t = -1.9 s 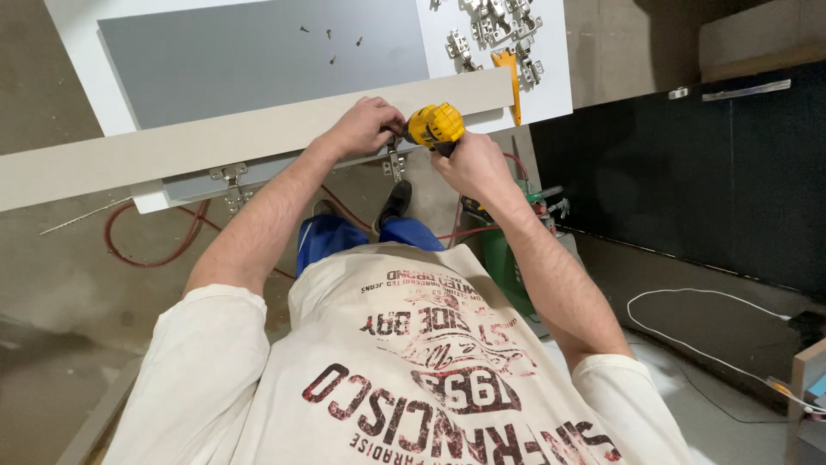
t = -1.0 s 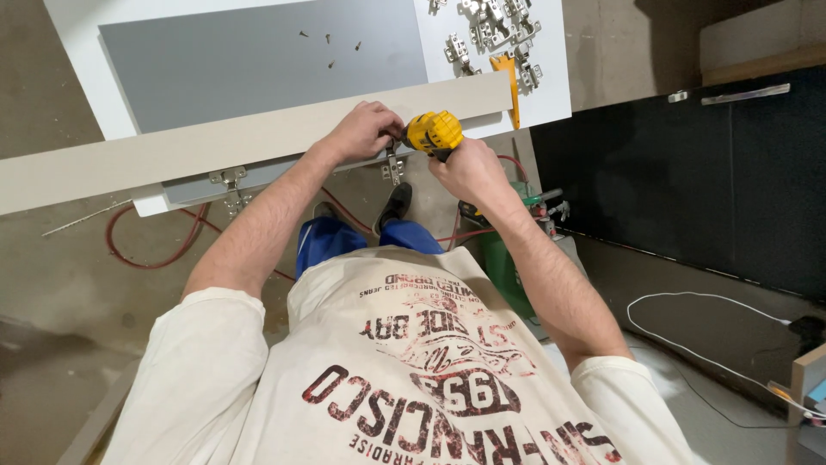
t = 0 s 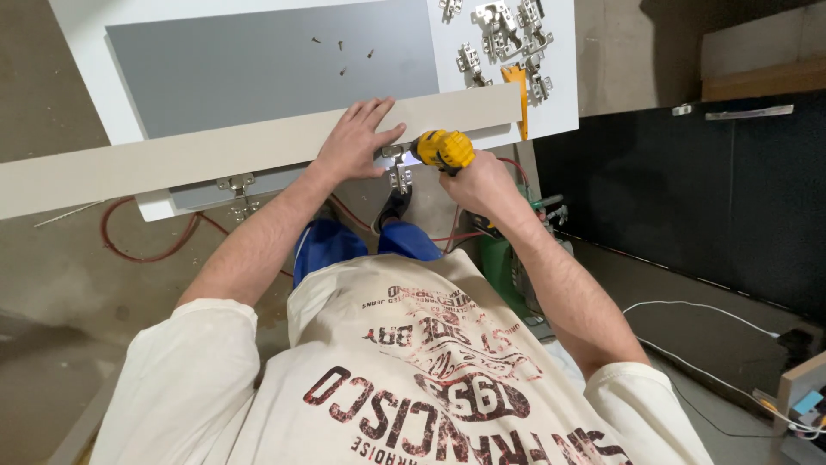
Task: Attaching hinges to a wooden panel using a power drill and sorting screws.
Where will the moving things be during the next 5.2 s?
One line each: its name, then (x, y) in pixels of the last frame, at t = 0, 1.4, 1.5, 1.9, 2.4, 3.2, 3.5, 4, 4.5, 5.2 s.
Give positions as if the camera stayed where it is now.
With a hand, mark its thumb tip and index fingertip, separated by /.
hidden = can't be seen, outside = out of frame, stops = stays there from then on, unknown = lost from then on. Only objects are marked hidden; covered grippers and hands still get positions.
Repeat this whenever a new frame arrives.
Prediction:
yellow cordless drill: (443, 150) (433, 163) (429, 164) (427, 162) (416, 163) (452, 165) (451, 158) (440, 152) (443, 174) (473, 230)
left hand: (381, 173)/(404, 129) (380, 172)/(403, 129) (380, 169)/(403, 129) (382, 170)/(403, 129) (381, 156)/(404, 129) (381, 174)/(402, 131) (382, 174)/(402, 131) (382, 172)/(403, 129) (381, 173)/(402, 128) (352, 91)/(350, 84)
right hand: (446, 169)/(459, 173) (434, 181)/(448, 200) (428, 178)/(442, 195) (427, 180)/(439, 189) (420, 178)/(435, 186) (450, 182)/(459, 186) (450, 175)/(463, 190) (442, 167)/(457, 174) (438, 198)/(455, 198) (457, 237)/(461, 232)

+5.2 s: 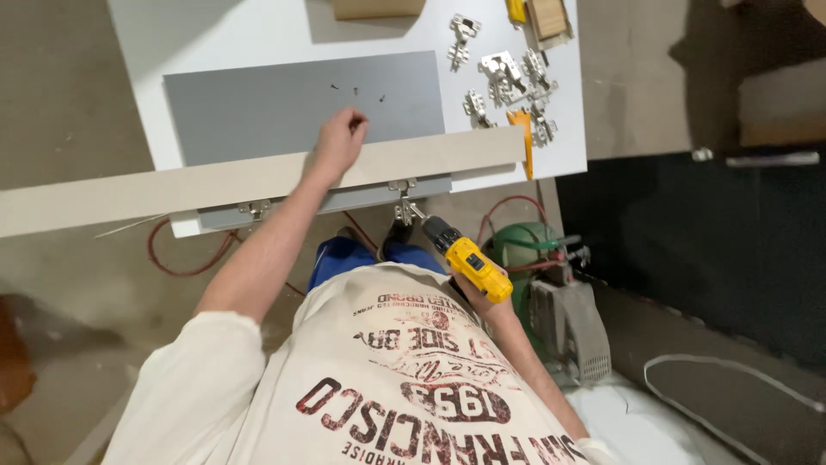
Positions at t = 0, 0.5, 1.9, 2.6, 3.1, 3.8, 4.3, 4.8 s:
yellow cordless drill: (471, 262) (428, 226) (349, 244) (359, 249) (343, 259) (274, 228) (248, 216) (246, 216)
small dark screw: (357, 115) (336, 206) (270, 153) (275, 176) (245, 210) (240, 210) (220, 216) hidden
left hand: (368, 130)/(367, 125) (320, 199)/(321, 199) (308, 213)/(314, 209) (215, 171)/(231, 149) (255, 213)/(259, 210) (272, 206)/(276, 202) (251, 194)/(265, 210) (253, 195)/(270, 208)
right hand: (455, 268)/(460, 263) (414, 236)/(431, 244) (328, 242)/(338, 240) (333, 254)/(345, 250) (324, 267)/(335, 274) (262, 252)/(292, 257) (243, 245)/(272, 252) (242, 244)/(267, 252)

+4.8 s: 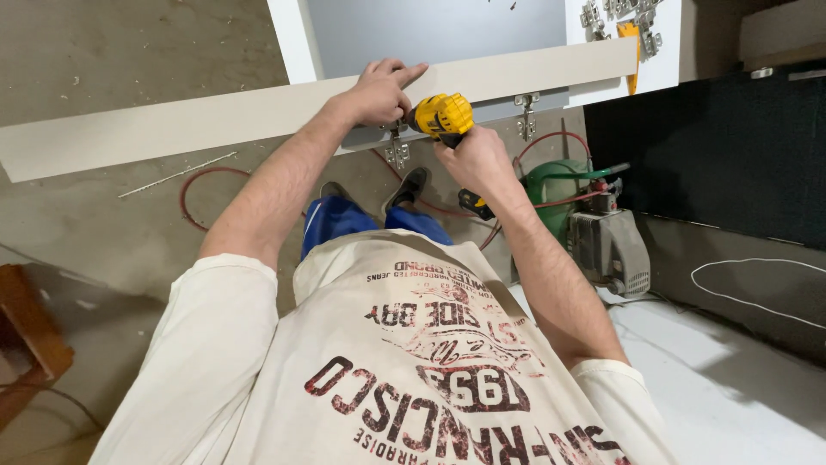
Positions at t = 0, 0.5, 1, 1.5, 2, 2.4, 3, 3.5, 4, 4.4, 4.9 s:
left hand: (399, 109)/(410, 123) (400, 109)/(409, 125) (398, 110)/(408, 126) (399, 112)/(410, 126) (416, 105)/(435, 73) (397, 110)/(408, 121) (396, 109)/(410, 124) (394, 108)/(409, 123) (395, 107)/(409, 123) (394, 108)/(410, 124) (410, 107)/(427, 108)

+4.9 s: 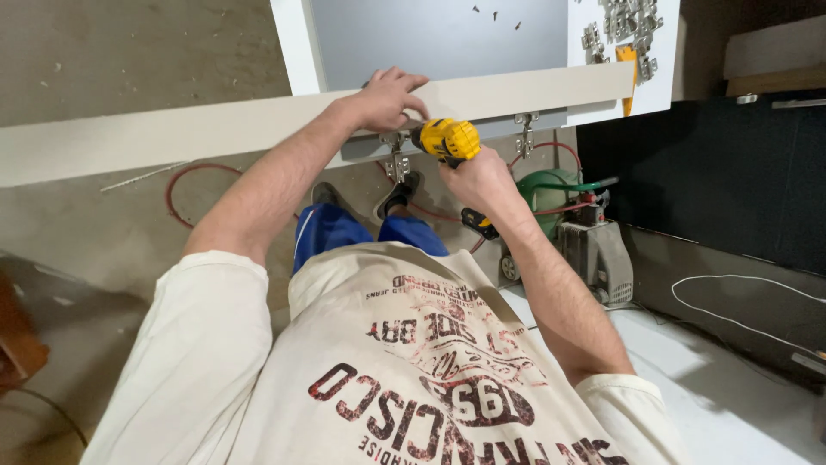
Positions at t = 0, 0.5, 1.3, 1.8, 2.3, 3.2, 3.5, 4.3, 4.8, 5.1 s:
yellow cordless drill: (448, 139) (446, 145) (445, 141) (450, 136) (446, 137) (537, 188) (543, 184) (472, 208) (469, 188) (441, 185)
small dark screw: (475, 9) (475, 9) (475, 9) (475, 9) (475, 9) (484, 4) (477, 50) (390, 161) (403, 133) (389, 123)
left hand: (412, 123)/(428, 124) (425, 109)/(439, 83) (425, 108)/(437, 84) (428, 108)/(438, 77) (425, 107)/(436, 76) (468, 10)/(465, 9) (461, 70)/(456, 68) (380, 165)/(379, 161) (389, 149)/(391, 154) (388, 144)/(388, 151)
right hand: (445, 165)/(456, 167) (446, 171)/(454, 170) (448, 165)/(455, 164) (440, 157)/(457, 156) (439, 162)/(457, 160) (526, 203)/(532, 190) (528, 193)/(534, 198) (457, 218)/(458, 217) (459, 198)/(462, 189) (440, 200)/(447, 179)

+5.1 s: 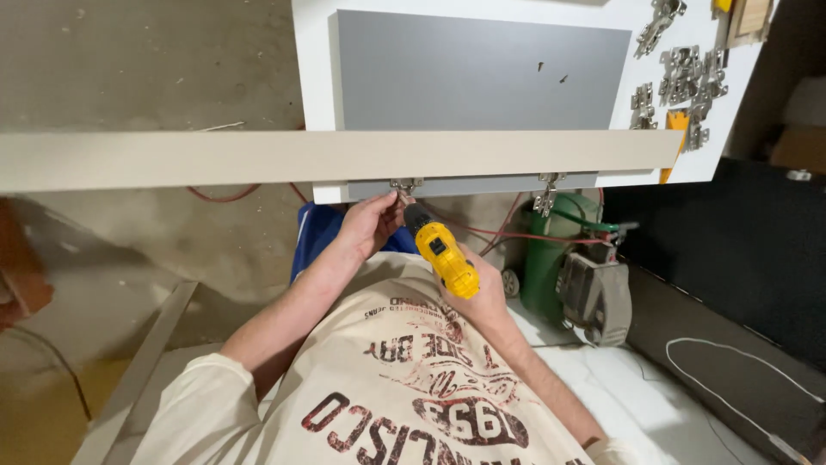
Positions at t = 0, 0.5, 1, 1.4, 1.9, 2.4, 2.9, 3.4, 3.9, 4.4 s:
yellow cordless drill: (443, 253) (436, 251) (438, 246) (441, 242) (441, 234) (438, 228) (431, 220) (430, 215) (434, 218) (463, 230)
small dark screw: (399, 190) (391, 174) (394, 170) (393, 170) (391, 171) (383, 163) hidden hidden hidden hidden
left hand: (399, 189)/(398, 195) (399, 188)/(404, 187) (399, 186)/(404, 186) (399, 186)/(404, 186) (397, 186)/(402, 187) (403, 190)/(409, 195) (470, 249)/(473, 232) (465, 242)/(468, 221) (476, 252)/(476, 232) (504, 267)/(504, 249)
right hand: (438, 270)/(450, 248) (425, 257)/(437, 252) (426, 256)/(438, 249) (430, 248)/(438, 242) (432, 242)/(441, 251) (423, 240)/(440, 251) (424, 238)/(439, 248) (418, 223)/(437, 243) (422, 235)/(438, 248) (451, 246)/(463, 254)

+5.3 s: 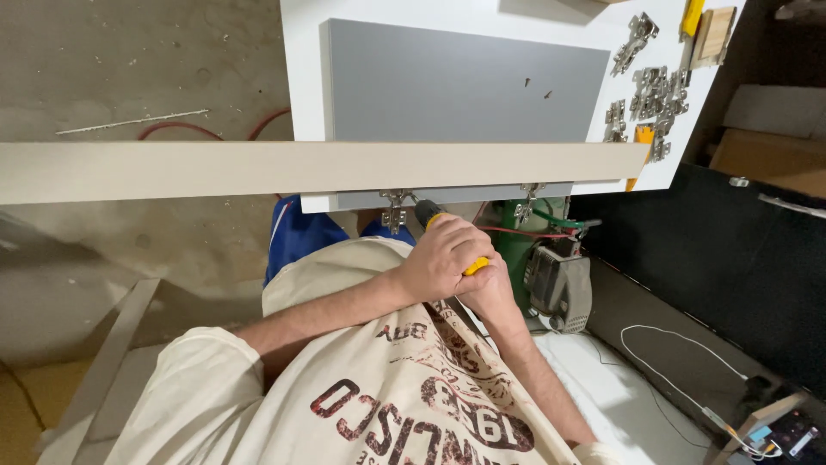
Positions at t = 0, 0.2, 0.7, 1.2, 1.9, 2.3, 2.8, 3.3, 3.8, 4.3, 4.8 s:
yellow cordless drill: (454, 238) (452, 236) (455, 259) (436, 256) (451, 243) (452, 237) (443, 241) (431, 238) (428, 238) (443, 226) (434, 229)
left hand: (496, 271)/(495, 253) (492, 265)/(491, 249) (483, 310)/(492, 273) (467, 308)/(472, 283) (480, 288)/(482, 267) (481, 278)/(485, 257) (473, 286)/(474, 259) (461, 276)/(463, 252) (461, 269)/(462, 243) (388, 232)/(385, 231) (400, 220)/(394, 220)
right hand: (467, 259)/(476, 261) (467, 258)/(476, 259) (465, 264)/(475, 262) (459, 274)/(470, 270) (459, 273)/(474, 267) (452, 267)/(468, 260) (461, 261)/(478, 252) (449, 254)/(467, 244) (407, 258)/(436, 240) (422, 245)/(457, 217) (423, 249)/(439, 244)

